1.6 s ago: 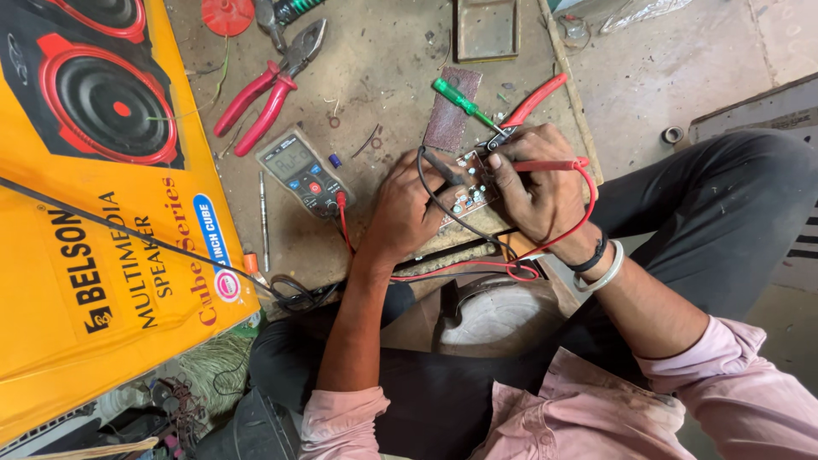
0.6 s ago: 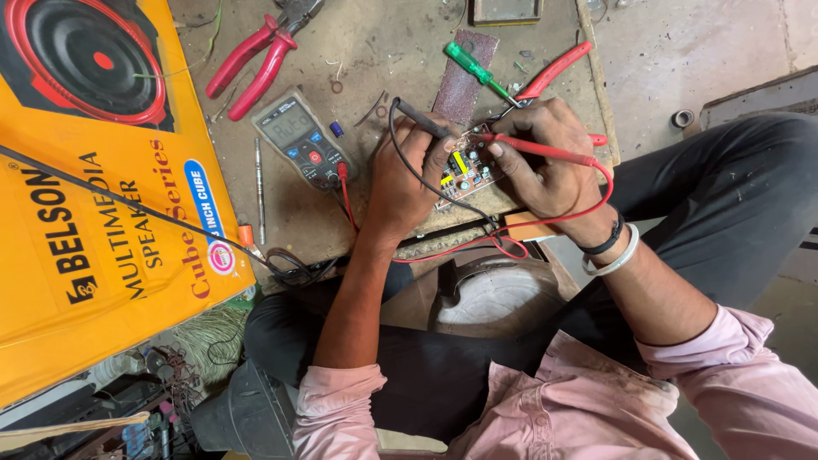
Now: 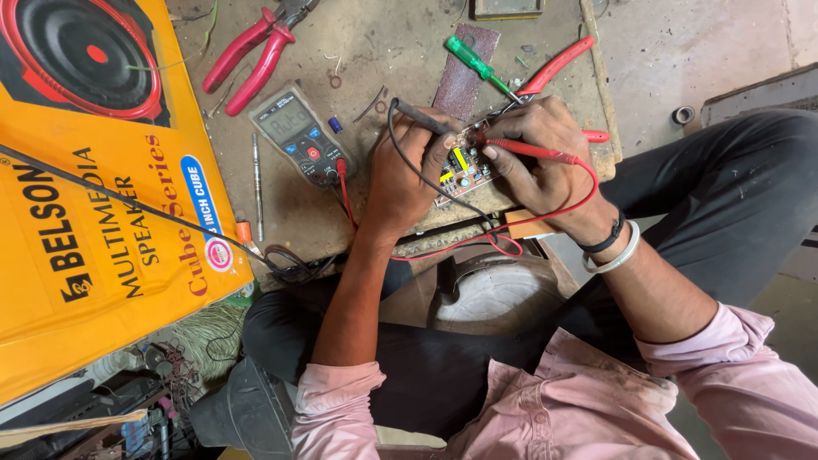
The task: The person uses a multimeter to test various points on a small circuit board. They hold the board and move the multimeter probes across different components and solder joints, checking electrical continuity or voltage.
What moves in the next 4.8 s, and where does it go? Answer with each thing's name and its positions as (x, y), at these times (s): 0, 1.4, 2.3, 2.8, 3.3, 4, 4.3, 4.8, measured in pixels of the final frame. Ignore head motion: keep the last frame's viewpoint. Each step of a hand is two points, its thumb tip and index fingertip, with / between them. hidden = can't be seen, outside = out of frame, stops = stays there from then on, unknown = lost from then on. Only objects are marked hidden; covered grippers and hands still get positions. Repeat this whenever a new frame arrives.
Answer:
small circuit board: (464, 169) (463, 171) (463, 175) (473, 183) stops
black multimeter probe: (424, 119) (433, 131) (432, 139) (428, 140) (425, 144) stops
red multimeter probe: (527, 149) (544, 141) (543, 137) (523, 147) (520, 157) stops
left hand: (450, 134)/(449, 126) (457, 139)/(456, 131) (454, 147)/(457, 135) (469, 146)/(470, 134) (467, 150)/(464, 138) stops
right hand: (484, 152)/(493, 137) (496, 143)/(499, 136) (487, 148)/(488, 138) (493, 161)/(499, 145) (493, 169)/(501, 152) stops

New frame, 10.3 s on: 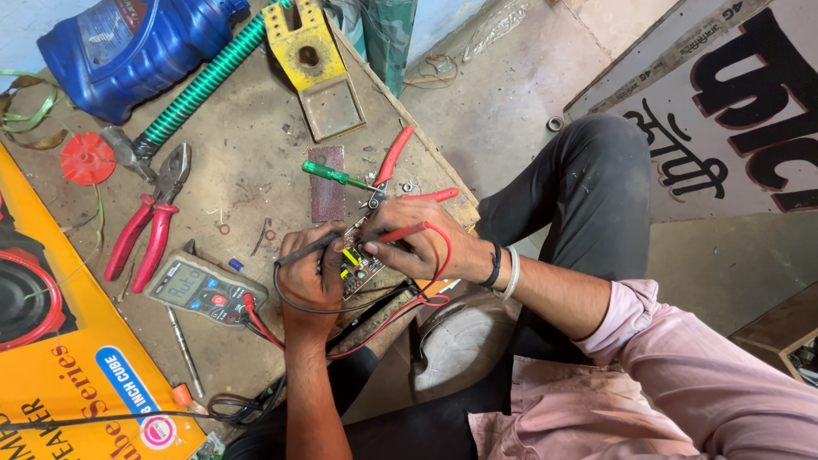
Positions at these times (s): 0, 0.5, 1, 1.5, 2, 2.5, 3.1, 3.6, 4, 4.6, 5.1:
small circuit board: (357, 264) (357, 265) (359, 266) (354, 246) (358, 251) (357, 246) (350, 246) (346, 246) (332, 239) (324, 244) (312, 253)
black multimeter probe: (309, 248) (311, 247) (313, 246) (309, 218) (317, 211) (315, 199) (308, 213) (303, 210) (295, 212) (289, 227) (232, 260)
red multimeter probe: (400, 233) (395, 233) (393, 230) (403, 199) (399, 208) (399, 206) (393, 195) (391, 198) (382, 201) (371, 199) (361, 215)
left hand: (338, 237)/(339, 228) (341, 236)/(341, 227) (343, 237)/(341, 227) (333, 223)/(324, 216) (340, 222)/(330, 219) (341, 218)/(332, 216) (327, 222)/(316, 217) (321, 218)/(309, 213) (316, 218)/(305, 211) (299, 228)/(285, 221) (220, 244)/(197, 235)
right hand: (369, 252)/(373, 241) (368, 253)/(371, 239) (367, 251)/(372, 241) (367, 221)/(370, 216) (364, 231)/(369, 221) (366, 229)/(370, 218) (360, 221)/(364, 213) (359, 221)/(360, 215) (349, 222)/(350, 215) (337, 215)/(336, 207) (327, 226)/(319, 212)

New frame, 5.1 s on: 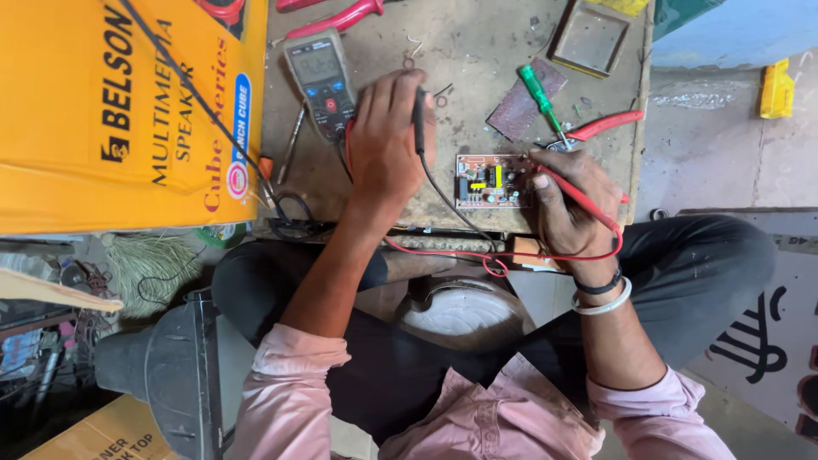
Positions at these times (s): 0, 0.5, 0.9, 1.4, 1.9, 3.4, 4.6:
small circuit board: (493, 181) (493, 182) (499, 172) (496, 176) (491, 176) (504, 158) (483, 166)
black multimeter probe: (419, 120) (438, 138) (418, 154) (443, 168) (436, 157) (422, 149) (423, 153)
red multimeter probe: (575, 194) (532, 205) (540, 199) (533, 194) (532, 191) (565, 190) (515, 220)
left hand: (425, 98)/(420, 72) (417, 119)/(420, 81) (412, 109)/(408, 96) (423, 128)/(428, 102) (472, 137)/(459, 132) (471, 130)/(454, 121) (464, 117)/(449, 111)
right hand: (536, 174)/(539, 156) (503, 211)/(513, 178) (502, 202)/(525, 171) (506, 202)/(524, 170) (503, 195)/(522, 163) (528, 188)/(562, 174) (510, 219)/(509, 207)

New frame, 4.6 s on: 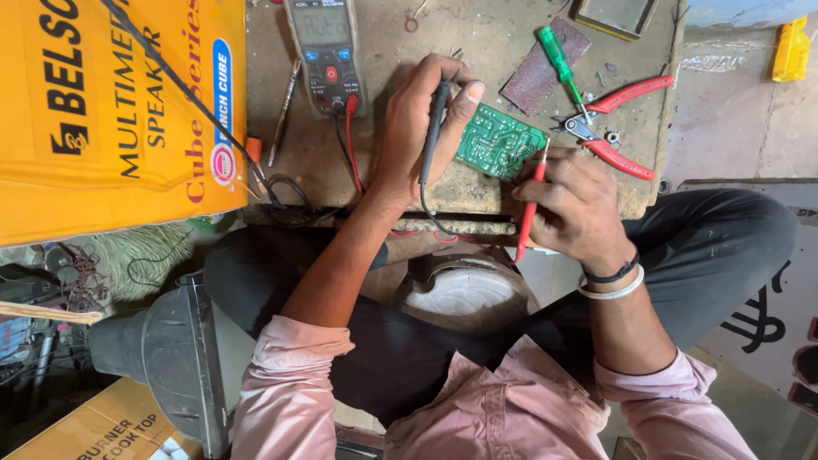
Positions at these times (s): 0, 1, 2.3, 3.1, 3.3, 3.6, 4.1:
small circuit board: (498, 143) (489, 148) (476, 139) (480, 136) (477, 136) (479, 130) (473, 119)
black multimeter probe: (433, 129) (453, 154) (437, 150) (439, 146) (437, 147) (430, 142) (378, 131)
red multimeter probe: (532, 202) (612, 169) (532, 212) (536, 208) (546, 209) (538, 203) (539, 200)
left hand: (479, 88)/(462, 81) (494, 120)/(471, 108) (480, 109)/(458, 102) (484, 108)/(460, 99) (482, 108)/(458, 99) (477, 98)/(468, 92) (437, 83)/(463, 38)
right hand: (525, 200)/(526, 189) (569, 150)/(593, 139) (495, 189)/(494, 167) (501, 184)/(505, 167) (509, 182)/(510, 166) stops

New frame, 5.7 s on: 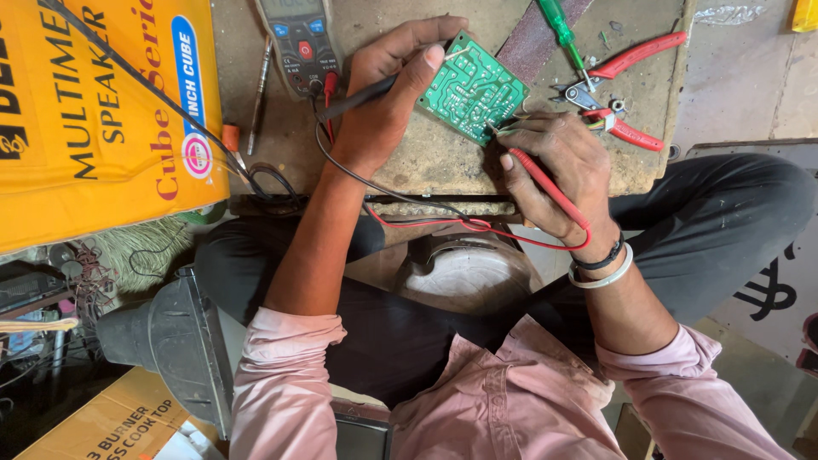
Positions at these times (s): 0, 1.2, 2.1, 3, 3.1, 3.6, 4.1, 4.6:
red multimeter probe: (543, 181) (521, 171) (518, 170) (513, 170) (512, 170) (532, 178) stops
right hand: (505, 156)/(509, 139) (500, 169)/(502, 148) (497, 168)/(498, 149) (491, 173)/(492, 154) (491, 173)/(491, 154) (507, 169)/(513, 155) stops

